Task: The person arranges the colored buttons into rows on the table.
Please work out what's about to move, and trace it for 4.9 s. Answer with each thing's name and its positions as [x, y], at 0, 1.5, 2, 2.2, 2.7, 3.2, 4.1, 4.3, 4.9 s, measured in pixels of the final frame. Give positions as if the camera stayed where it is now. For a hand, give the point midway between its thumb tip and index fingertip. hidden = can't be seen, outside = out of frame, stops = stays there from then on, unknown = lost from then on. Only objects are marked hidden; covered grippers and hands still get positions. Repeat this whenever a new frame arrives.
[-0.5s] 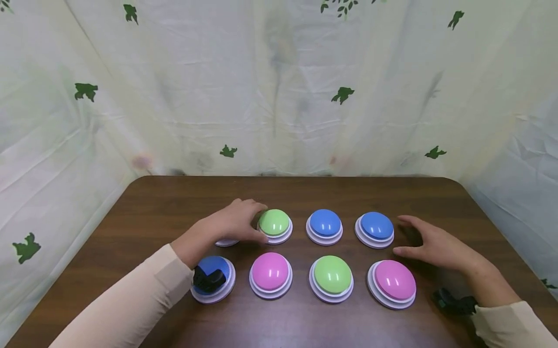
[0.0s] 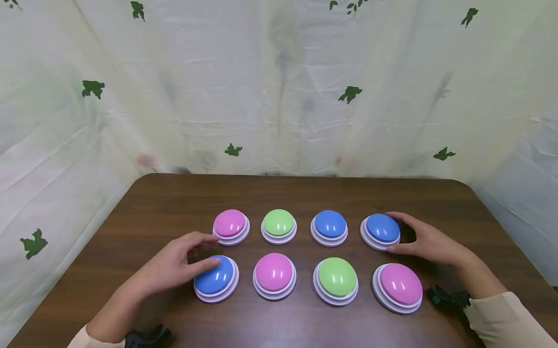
left hand: [214, 252] [214, 276] [214, 277] [214, 277] [236, 274] [271, 273] stops
right hand: [378, 231] [378, 231] [395, 232] [404, 243] [378, 277] [377, 282] [345, 276] [333, 281] [328, 278]

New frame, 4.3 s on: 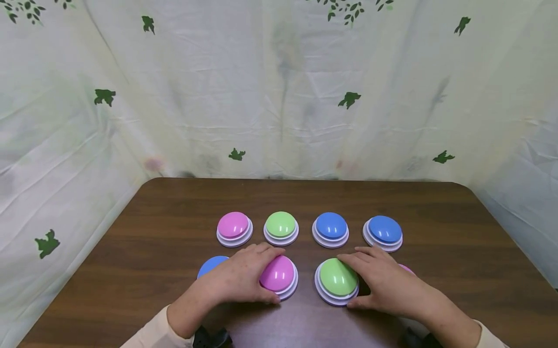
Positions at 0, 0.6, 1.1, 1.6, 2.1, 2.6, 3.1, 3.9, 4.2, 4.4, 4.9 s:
left hand: [274, 275] [274, 274] [274, 274] [266, 272] [220, 266] [217, 275] [220, 277] [223, 226] stops
right hand: [333, 280] [329, 278] [331, 278] [374, 273] [379, 284] [380, 284] [380, 283] [381, 226] [375, 231] stops

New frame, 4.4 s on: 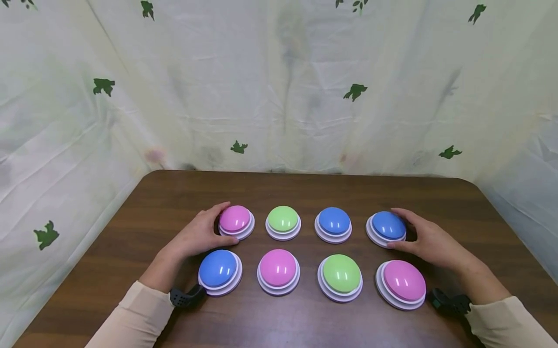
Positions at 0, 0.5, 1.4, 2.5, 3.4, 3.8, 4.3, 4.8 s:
left hand: [226, 220] [226, 223] [226, 216] [276, 223] [249, 214] [219, 252] [222, 269] [220, 270]
right hand: [380, 227] [380, 227] [381, 226] [389, 228] [395, 227] [406, 244] [384, 276] [383, 282]

